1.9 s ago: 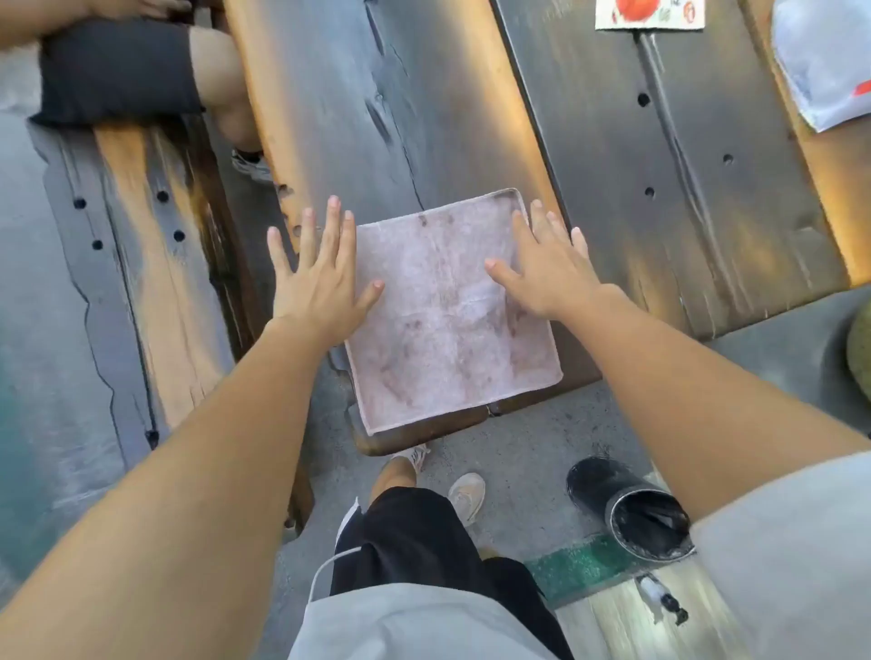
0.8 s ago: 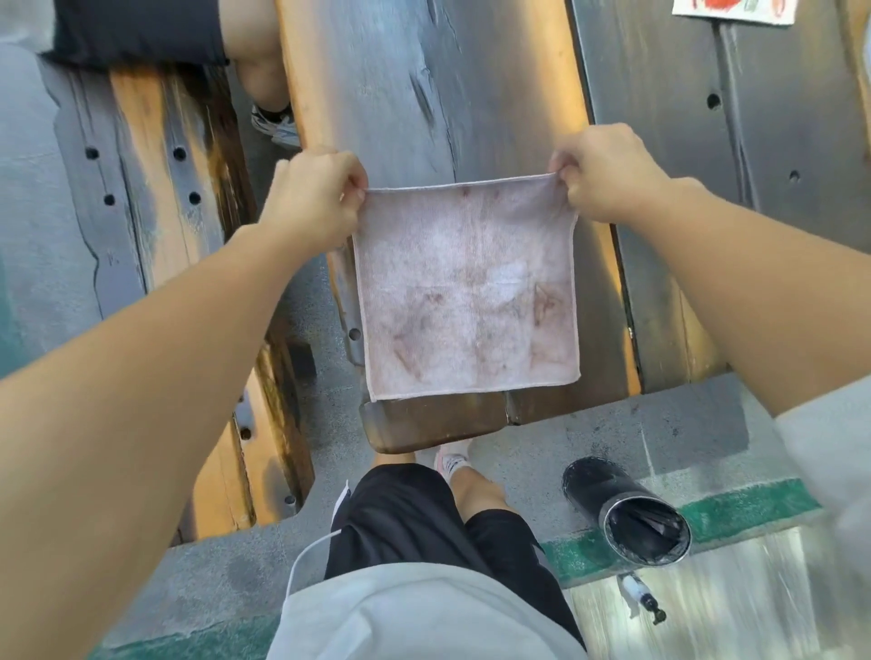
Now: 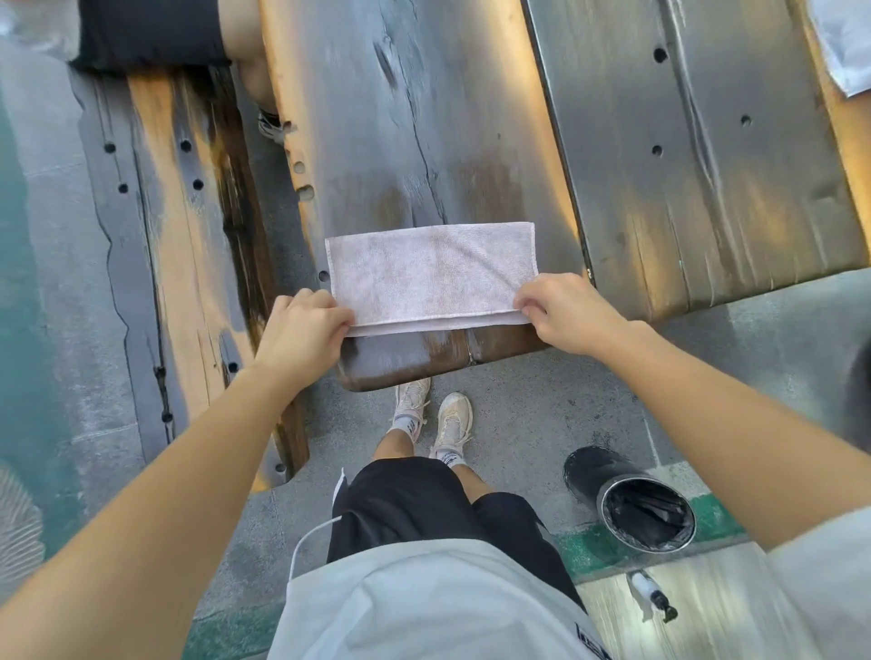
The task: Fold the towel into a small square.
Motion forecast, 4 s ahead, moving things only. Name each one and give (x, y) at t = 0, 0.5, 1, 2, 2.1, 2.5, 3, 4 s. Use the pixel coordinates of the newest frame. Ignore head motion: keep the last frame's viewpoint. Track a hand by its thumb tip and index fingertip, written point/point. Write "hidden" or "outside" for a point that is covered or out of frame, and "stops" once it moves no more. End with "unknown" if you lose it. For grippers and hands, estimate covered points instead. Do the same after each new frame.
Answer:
pale pink towel: (433, 278) (440, 278) (470, 282) (455, 280) (465, 270) (461, 263) (434, 269) (419, 277)
left hand: (336, 326)/(344, 326) (397, 288)/(386, 288) (519, 226)/(530, 222) (533, 204)/(545, 218) (540, 190)/(547, 204) (496, 179)/(508, 191) (375, 229)/(389, 240) (444, 212)/(460, 223)
right hand: (532, 309)/(521, 312) (554, 292)/(554, 303) (544, 309)/(559, 313) (548, 295)/(556, 307) (565, 277)/(563, 289) (565, 250)/(563, 250) (415, 310)/(414, 310) (476, 296)/(483, 289)

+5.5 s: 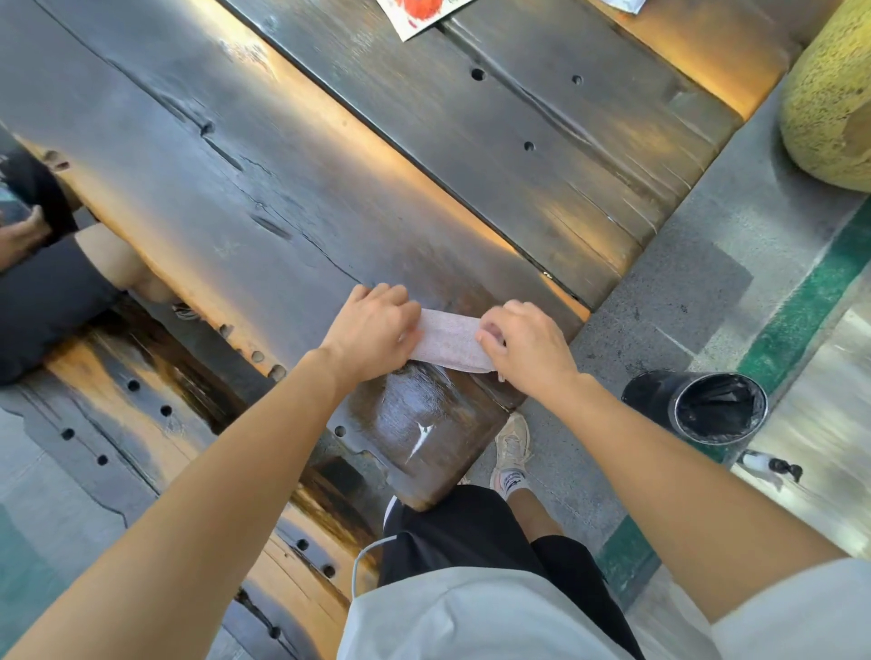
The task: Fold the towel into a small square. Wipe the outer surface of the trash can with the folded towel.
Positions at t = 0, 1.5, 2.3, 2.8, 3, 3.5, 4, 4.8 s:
pale pink towel: (450, 340) (443, 337) (424, 336) (593, 318) (702, 356) outside outside (837, 520)
left hand: (411, 332)/(400, 331) (410, 349)/(415, 335) (404, 381)/(409, 336) (510, 347)/(529, 288) (607, 368)/(630, 303) outside outside (781, 493)/(797, 456)
right hand: (484, 333)/(487, 330) (466, 344)/(484, 344) (439, 352)/(425, 318) (608, 348)/(608, 313) (706, 389)/(717, 353) outside outside (836, 536)/(843, 513)

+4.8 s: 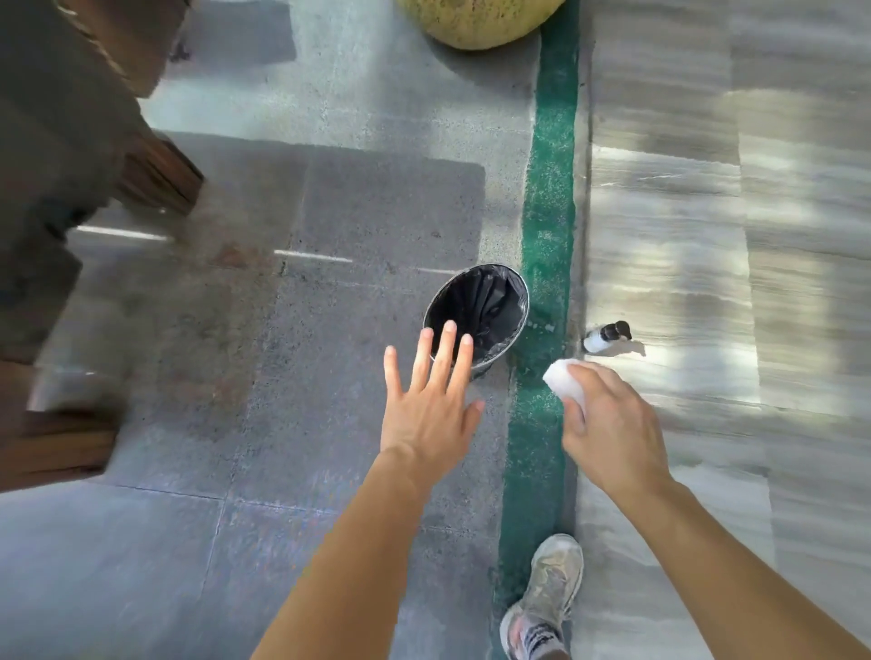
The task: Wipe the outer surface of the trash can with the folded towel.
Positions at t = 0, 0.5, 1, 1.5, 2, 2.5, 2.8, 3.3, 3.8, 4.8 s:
pale pink towel: (566, 384) (541, 387) (535, 355) (507, 290) (488, 271) (483, 312) (490, 318) (475, 231) (492, 329) (476, 303)
black trash can with metal rim: (478, 317) (478, 317) (478, 317) (448, 304) (443, 300) (431, 284) (435, 285) (436, 287) (435, 283) (431, 292)
left hand: (480, 395)/(462, 333) (512, 400)/(491, 367) (474, 359)/(454, 334) (461, 284)/(451, 252) (457, 273)/(455, 243) (440, 246)/(430, 216) (446, 246)/(439, 218) (438, 248)/(437, 225) (441, 244)/(434, 219) (437, 249)/(432, 227)
right hand: (575, 408)/(570, 369) (541, 394)/(538, 371) (528, 354)/(533, 336) (505, 295)/(504, 276) (490, 279)/(492, 257) (493, 322)/(480, 314) (495, 322)/(486, 308) (485, 241)/(479, 229) (505, 337)/(491, 330) (488, 309)/(471, 308)

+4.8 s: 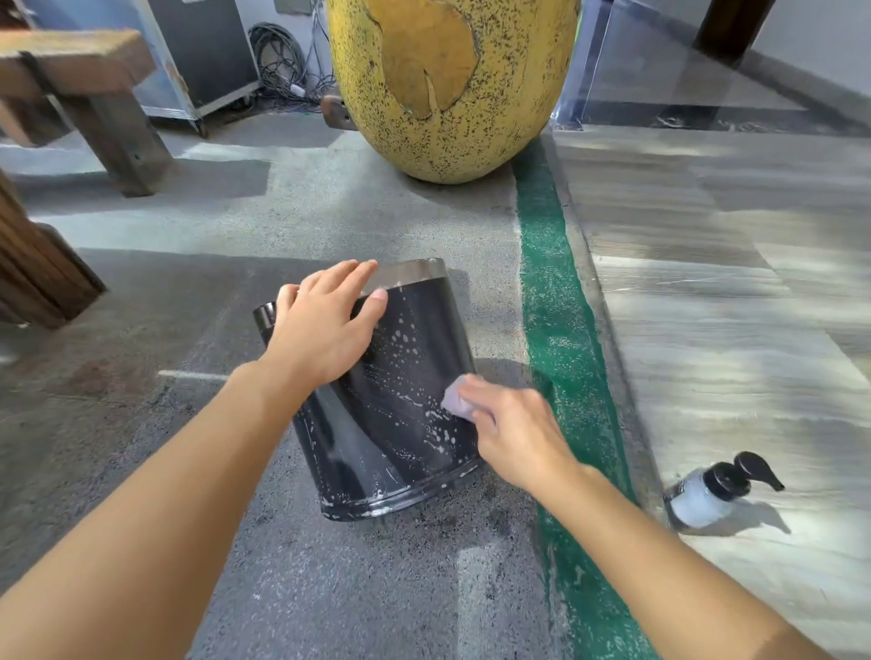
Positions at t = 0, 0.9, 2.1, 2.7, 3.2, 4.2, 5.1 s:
pale pink towel: (463, 399) (422, 279) (480, 436) (417, 319) (469, 466) (581, 335) (567, 442)
black trash can with metal rim: (381, 392) (393, 398) (386, 407) (387, 417) (395, 402) (474, 401) (501, 359)
left hand: (379, 287)/(374, 259) (393, 300)/(386, 263) (346, 318)/(339, 274) (360, 330)/(361, 287) (363, 319)/(362, 271) (458, 299)/(453, 248) (541, 235)/(516, 195)
right hand: (488, 410)/(453, 409) (444, 293)/(416, 284) (501, 446)/(472, 427) (451, 343)/(419, 329) (513, 494)/(471, 489) (597, 340)/(571, 311) (588, 458)/(563, 432)

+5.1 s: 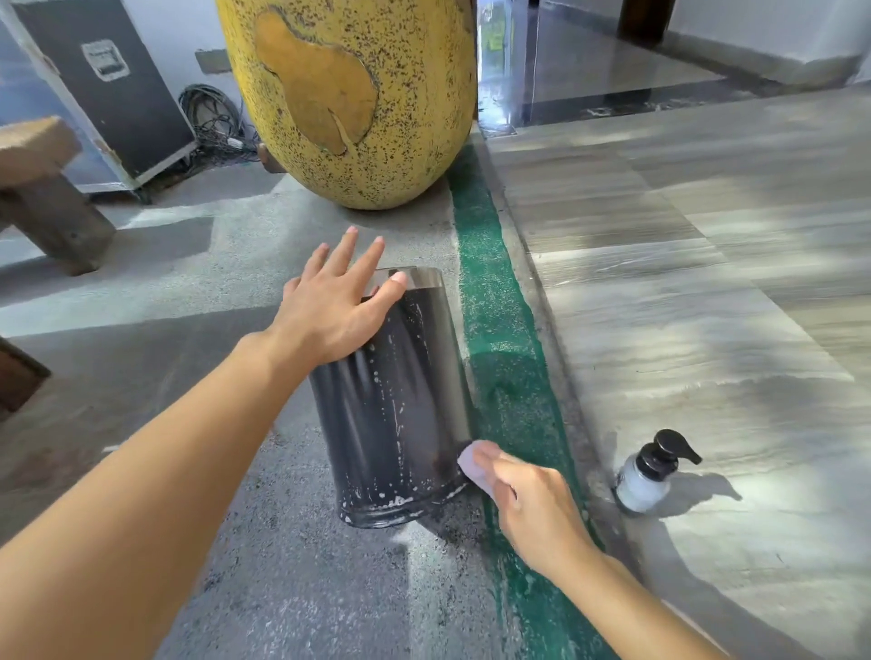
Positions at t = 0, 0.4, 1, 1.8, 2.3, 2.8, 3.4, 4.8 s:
pale pink towel: (479, 465) (495, 403) (499, 286) (495, 383) (519, 465) (474, 315) (530, 476) (600, 467)
black trash can with metal rim: (391, 397) (404, 406) (437, 421) (439, 405) (425, 415) (437, 426) (449, 392) (495, 428)
left hand: (401, 274)/(382, 237) (429, 293)/(408, 240) (494, 331)/(467, 255) (486, 259)/(460, 238) (453, 265)/(434, 246) (423, 301)/(433, 266) (474, 265)/(475, 236) (503, 305)/(513, 273)
right hand: (500, 478)/(474, 456) (506, 401)/(491, 372) (525, 295)/(493, 294) (528, 402)/(488, 373) (542, 470)/(505, 451) (506, 332)/(479, 298) (567, 498)/(530, 484) (621, 439)/(598, 393)

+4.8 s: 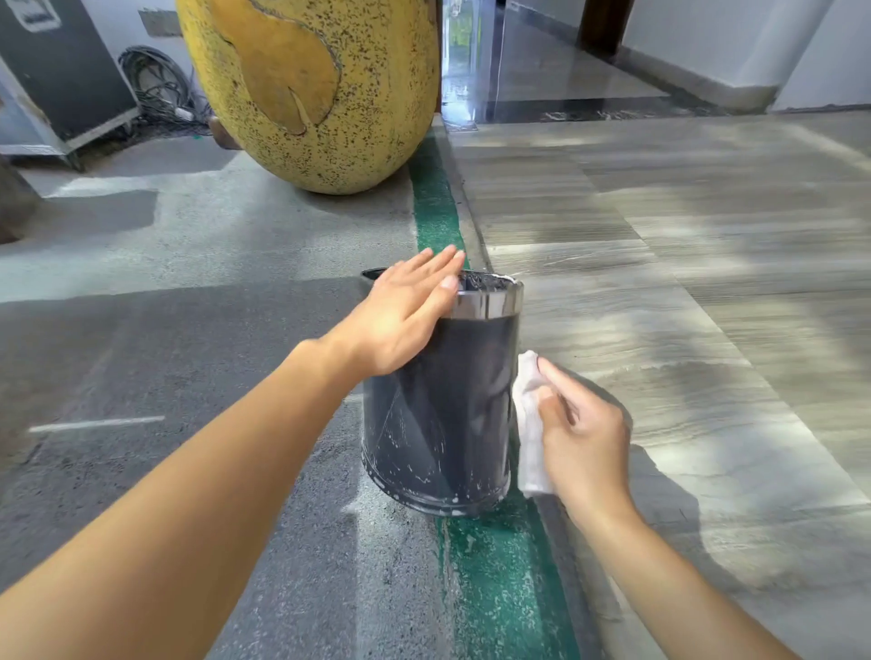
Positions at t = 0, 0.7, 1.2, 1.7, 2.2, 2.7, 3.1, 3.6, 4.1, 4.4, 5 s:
pale pink towel: (531, 425) (566, 381) (530, 483) (563, 474) (566, 542) (429, 464) (430, 468) (399, 298) (391, 365) (409, 422) (340, 286)
black trash can with metal rim: (441, 392) (473, 401) (483, 378) (490, 405) (476, 435) (312, 420) (294, 419) (311, 372) (309, 356) (315, 353) (300, 361)
left hand: (450, 278)/(462, 252) (521, 291)/(523, 264) (533, 251)/(526, 236) (515, 341)/(524, 297) (460, 469)/(475, 415) (319, 474)/(324, 404) (306, 486)/(298, 416) (318, 301)/(322, 273) (309, 263)/(317, 249) (320, 261)/(320, 244) (274, 284)/(279, 248)
right hand: (550, 400)/(532, 361) (585, 383)/(568, 339) (545, 519)/(512, 482) (577, 443)/(577, 411) (583, 504)/(588, 470) (422, 409)/(424, 397) (436, 435)/(432, 405) (405, 284)/(385, 261) (413, 373)/(386, 366) (439, 434)/(413, 436) (359, 292)/(338, 275)

